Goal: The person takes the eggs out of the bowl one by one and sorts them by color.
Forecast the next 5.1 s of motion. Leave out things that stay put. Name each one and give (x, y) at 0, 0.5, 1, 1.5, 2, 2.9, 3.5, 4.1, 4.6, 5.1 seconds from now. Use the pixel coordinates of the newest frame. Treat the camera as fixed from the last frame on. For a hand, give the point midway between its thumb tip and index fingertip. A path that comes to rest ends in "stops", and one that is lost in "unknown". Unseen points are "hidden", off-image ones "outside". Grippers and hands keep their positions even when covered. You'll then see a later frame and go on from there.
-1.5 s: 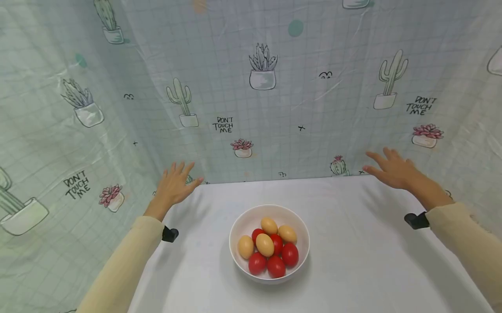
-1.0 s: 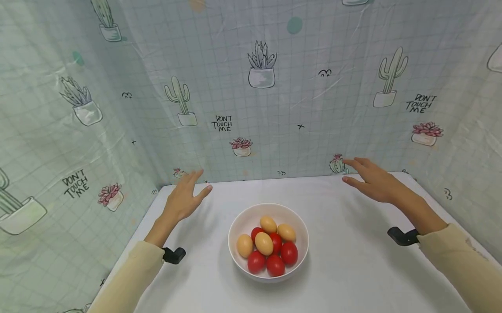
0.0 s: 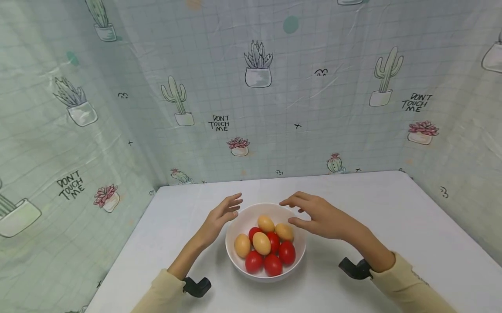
yellow egg: (261, 243) (261, 243) (261, 243) (261, 242) (261, 242) (282, 212) (300, 199) (308, 196) (309, 197) (310, 201)
left hand: (238, 203) (242, 208) stops
right hand: (284, 215) (267, 224) (261, 231) (255, 243) (256, 248) (276, 218) (294, 202) (303, 197) (304, 198) (305, 201)

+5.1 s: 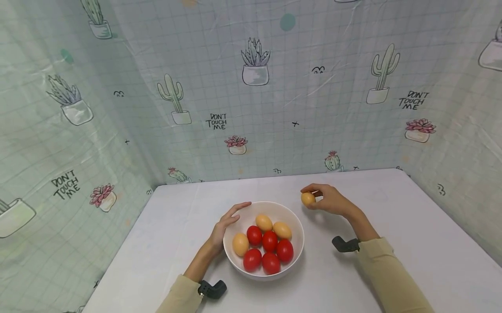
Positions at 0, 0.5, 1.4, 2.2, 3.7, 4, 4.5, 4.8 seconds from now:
yellow egg: (308, 199) (307, 203) (304, 206) stops
right hand: (303, 200) (303, 204) (300, 207) (302, 209) (302, 195) (296, 194) (272, 202) (259, 210)

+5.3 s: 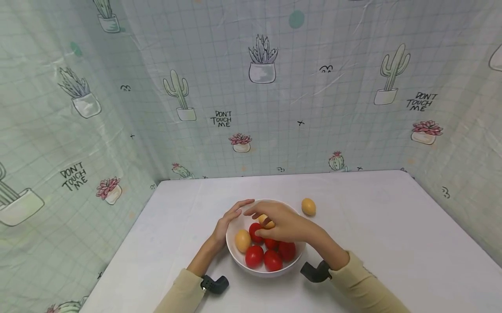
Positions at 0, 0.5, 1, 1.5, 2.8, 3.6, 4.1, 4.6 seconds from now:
yellow egg: (243, 241) (243, 241) (243, 241) (243, 241) (244, 243) (248, 227) (267, 207) (294, 198)
right hand: (249, 225) (244, 233) (243, 236) (242, 238) (239, 247) (243, 232) (259, 209) (288, 198)

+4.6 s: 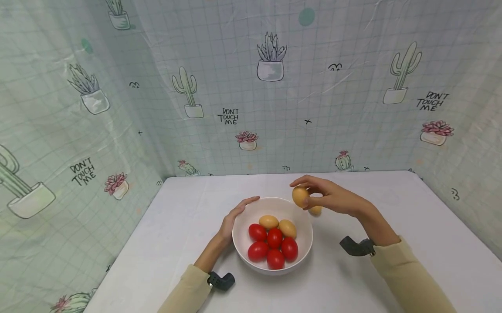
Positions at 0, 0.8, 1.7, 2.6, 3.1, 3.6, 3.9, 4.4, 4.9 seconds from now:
yellow egg: (300, 197) (328, 189) (331, 199) (332, 203) stops
right hand: (295, 197) (323, 189) (328, 198) (328, 204) (328, 205) (328, 205) (328, 206) (329, 204) (336, 198)

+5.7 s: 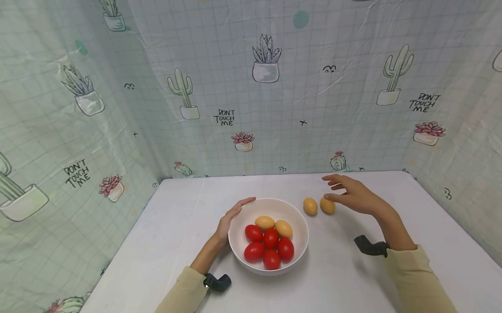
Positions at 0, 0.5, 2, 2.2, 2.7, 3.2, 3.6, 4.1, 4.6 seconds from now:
right hand: (321, 189) (316, 188) (301, 197) (300, 198) (291, 200) (268, 205) (254, 208) (252, 221) (253, 227)

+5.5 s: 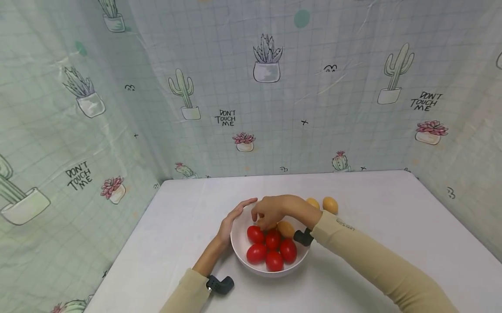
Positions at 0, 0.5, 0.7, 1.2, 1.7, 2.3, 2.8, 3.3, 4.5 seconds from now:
yellow egg: (267, 225) (266, 224) (266, 224) (263, 218) (262, 217) (287, 202) (322, 198) (338, 194) (350, 195)
right hand: (255, 229) (260, 232) (260, 232) (259, 224) (257, 223) (282, 206) (317, 199) (333, 194) (345, 195)

